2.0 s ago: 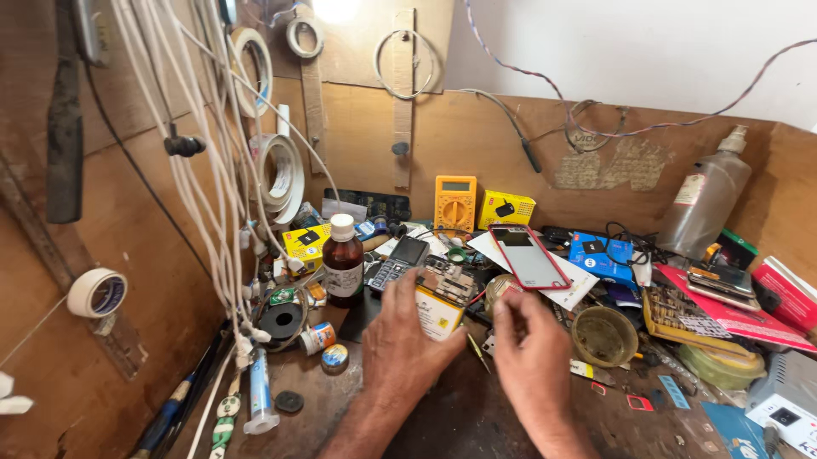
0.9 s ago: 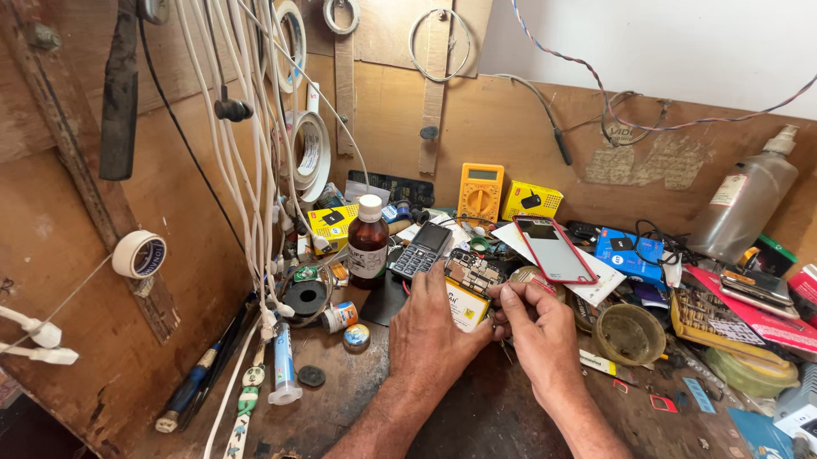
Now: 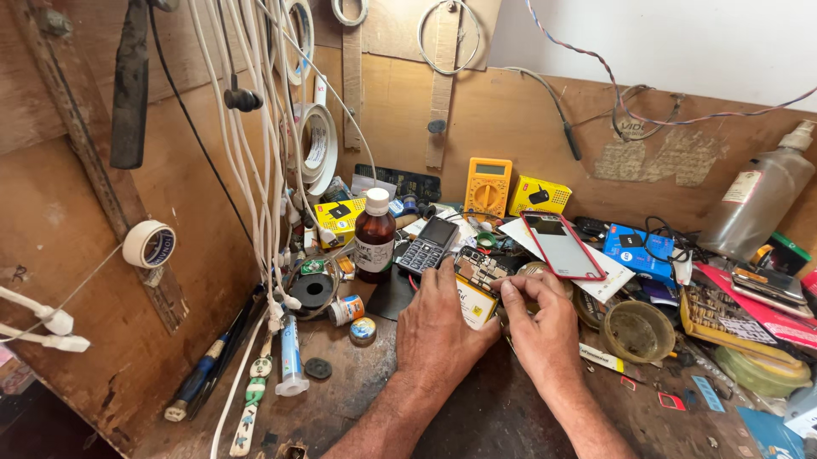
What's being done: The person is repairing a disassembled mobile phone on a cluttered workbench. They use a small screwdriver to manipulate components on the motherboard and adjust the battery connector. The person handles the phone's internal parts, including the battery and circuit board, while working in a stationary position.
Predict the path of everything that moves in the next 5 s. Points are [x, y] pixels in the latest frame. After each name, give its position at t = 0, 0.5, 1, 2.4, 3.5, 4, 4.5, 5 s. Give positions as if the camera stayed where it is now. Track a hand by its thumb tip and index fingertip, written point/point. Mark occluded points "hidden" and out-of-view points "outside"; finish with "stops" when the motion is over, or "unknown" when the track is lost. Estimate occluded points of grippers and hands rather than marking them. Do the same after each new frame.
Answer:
right hand: [506, 283]/[499, 283] [504, 284]/[500, 279] [494, 293]/[488, 279] [550, 280]/[549, 282] [578, 294]/[584, 291] [566, 302]/[573, 296] [563, 305]/[570, 299] [557, 307]/[561, 302]

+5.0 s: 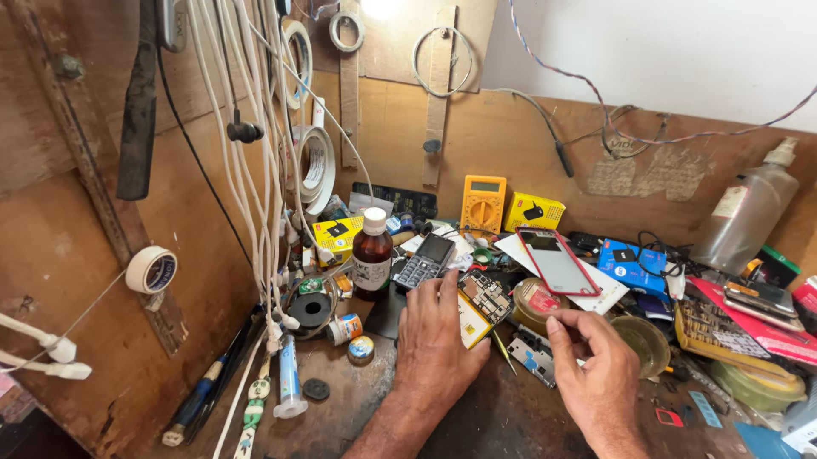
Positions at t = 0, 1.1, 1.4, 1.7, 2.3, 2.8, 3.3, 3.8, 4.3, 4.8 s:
opened smartphone with yellow-edged battery: [468, 321] [467, 314] [464, 314] [457, 310] [453, 316] [467, 319] [491, 321] [492, 323] [490, 328] [479, 325]
left hand: [483, 346]/[450, 273] [482, 336]/[445, 266] [481, 337]/[446, 267] [477, 330]/[432, 262] [485, 294]/[430, 274] [461, 302]/[448, 282] [463, 296]/[458, 291] [466, 308]/[446, 291] [445, 289]/[428, 282] [451, 301]/[447, 287]
right hand: [554, 323]/[558, 318] [643, 312]/[643, 314] [579, 355]/[590, 354] [549, 339]/[561, 336] [507, 335]/[505, 331] [502, 346]/[505, 319] [537, 331]/[538, 308] [487, 363]/[527, 308] [487, 362]/[522, 311] [475, 357]/[521, 308]

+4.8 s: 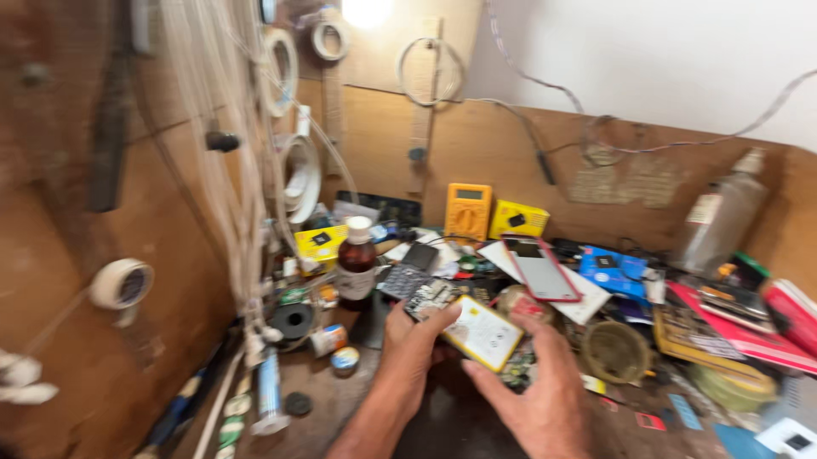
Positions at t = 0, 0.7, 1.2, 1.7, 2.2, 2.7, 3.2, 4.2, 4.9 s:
opened smartphone with yellow-edged battery: [479, 333] [453, 334] [453, 325] [461, 315] [464, 324] [467, 328] stops
small yellow-green screwdriver: [499, 342] [499, 342] [499, 342] [528, 311] [557, 279] [518, 271] [518, 278] [528, 276] [526, 265]
left hand: [450, 309]/[447, 294] [440, 299]/[445, 289] [491, 313]/[439, 283] [484, 330]/[441, 262] [484, 345]/[445, 285] [488, 351]/[454, 296] [487, 356]/[449, 294] [492, 352]/[452, 284] [486, 352]/[458, 288]
right hand: [475, 365]/[521, 316] [521, 357]/[524, 335] [543, 334]/[551, 327] [502, 348]/[507, 323] [549, 286]/[537, 284] [500, 274]/[501, 274] [498, 282]/[502, 278] [514, 275]/[509, 270] [513, 263]/[505, 269]

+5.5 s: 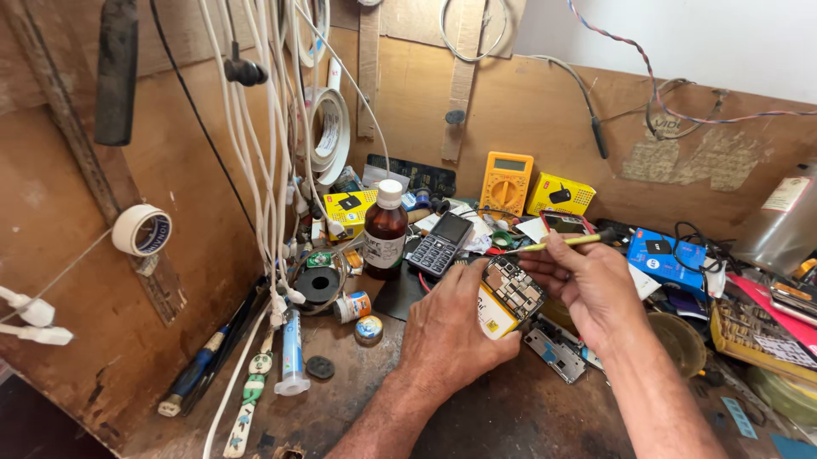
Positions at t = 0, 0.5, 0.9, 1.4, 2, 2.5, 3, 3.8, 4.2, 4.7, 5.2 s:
opened smartphone with yellow-edged battery: [494, 312] [486, 309] [484, 311] [478, 305] [481, 309] [479, 306] [477, 307] [467, 304] [470, 302] [473, 304] [476, 308]
small yellow-green screwdriver: [562, 242] [555, 260] [546, 268] [543, 273] [544, 270] [607, 257] [592, 258] [574, 272] stops
left hand: [511, 335]/[484, 266] [510, 334]/[478, 268] [507, 335]/[474, 269] [508, 331]/[458, 259] [510, 334]/[466, 263] [505, 329]/[457, 257] [501, 329]/[456, 259] [499, 319]/[444, 260] [499, 318]/[443, 258] [501, 321]/[451, 251] [506, 328]/[457, 247]
right hand: [554, 234]/[539, 236] [527, 264]/[531, 259] [516, 268]/[520, 260] [516, 269]/[522, 257] [522, 265]/[525, 255] [588, 244]/[580, 251] [572, 248]/[561, 258] [562, 262]/[550, 264] [556, 260]/[544, 263] [567, 257]/[551, 259] [572, 256]/[556, 258]

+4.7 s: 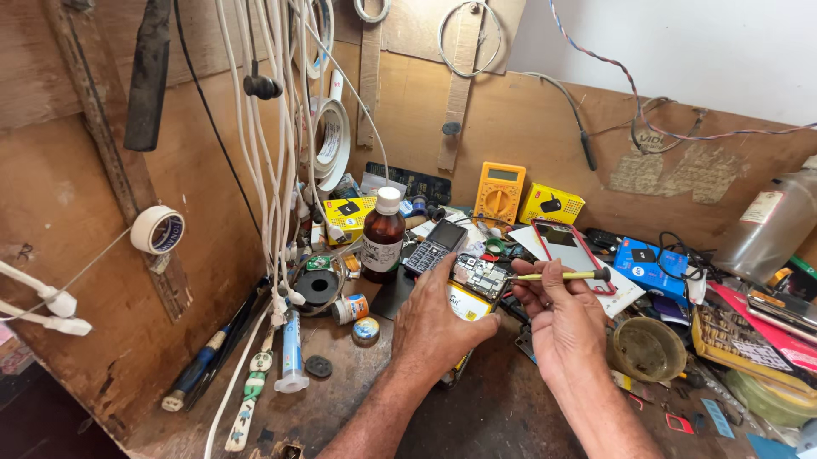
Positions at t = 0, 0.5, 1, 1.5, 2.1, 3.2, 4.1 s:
opened smartphone with yellow-edged battery: [466, 306] [469, 310] [489, 321] [481, 313] [471, 307] [463, 300] [463, 303]
small yellow-green screwdriver: [559, 275] [564, 275] [558, 267] [587, 263] [570, 275] [556, 268] [543, 294]
left hand: [492, 322]/[446, 256] [497, 329]/[452, 252] [511, 349]/[465, 257] [509, 335]/[459, 257] [502, 325]/[450, 262] [484, 315]/[444, 248] [483, 318]/[443, 251]
right hand: [555, 263]/[541, 265] [559, 262]/[544, 264] [557, 255]/[545, 256] [575, 256]/[570, 256] [553, 268]/[550, 265] [553, 265]/[545, 253] [521, 292]/[527, 279]

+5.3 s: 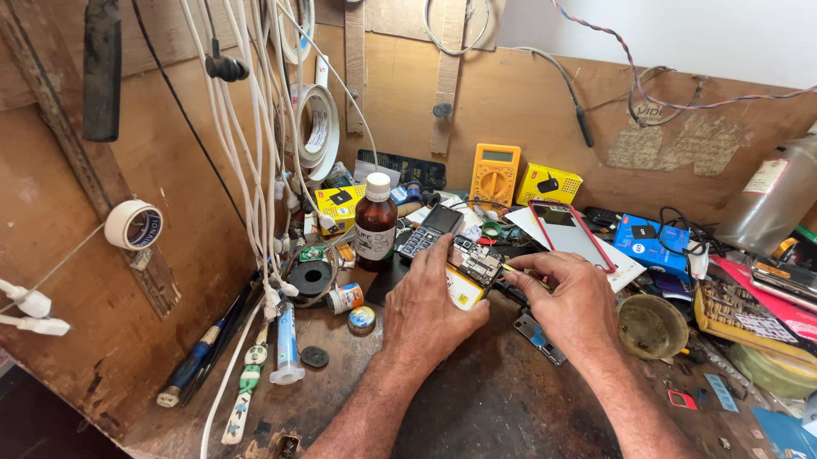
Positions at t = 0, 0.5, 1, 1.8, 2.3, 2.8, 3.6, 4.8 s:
small yellow-green screwdriver: [531, 278] [526, 273] [544, 262] [509, 271] [512, 268] [505, 273] [509, 271] [525, 276]
right hand: [509, 278]/[516, 261] [510, 274]/[517, 267] [522, 267]/[533, 268] [482, 286]/[508, 265] [481, 286]/[509, 267] [479, 289]/[506, 268] [481, 287]/[508, 265] [516, 282]/[513, 271]

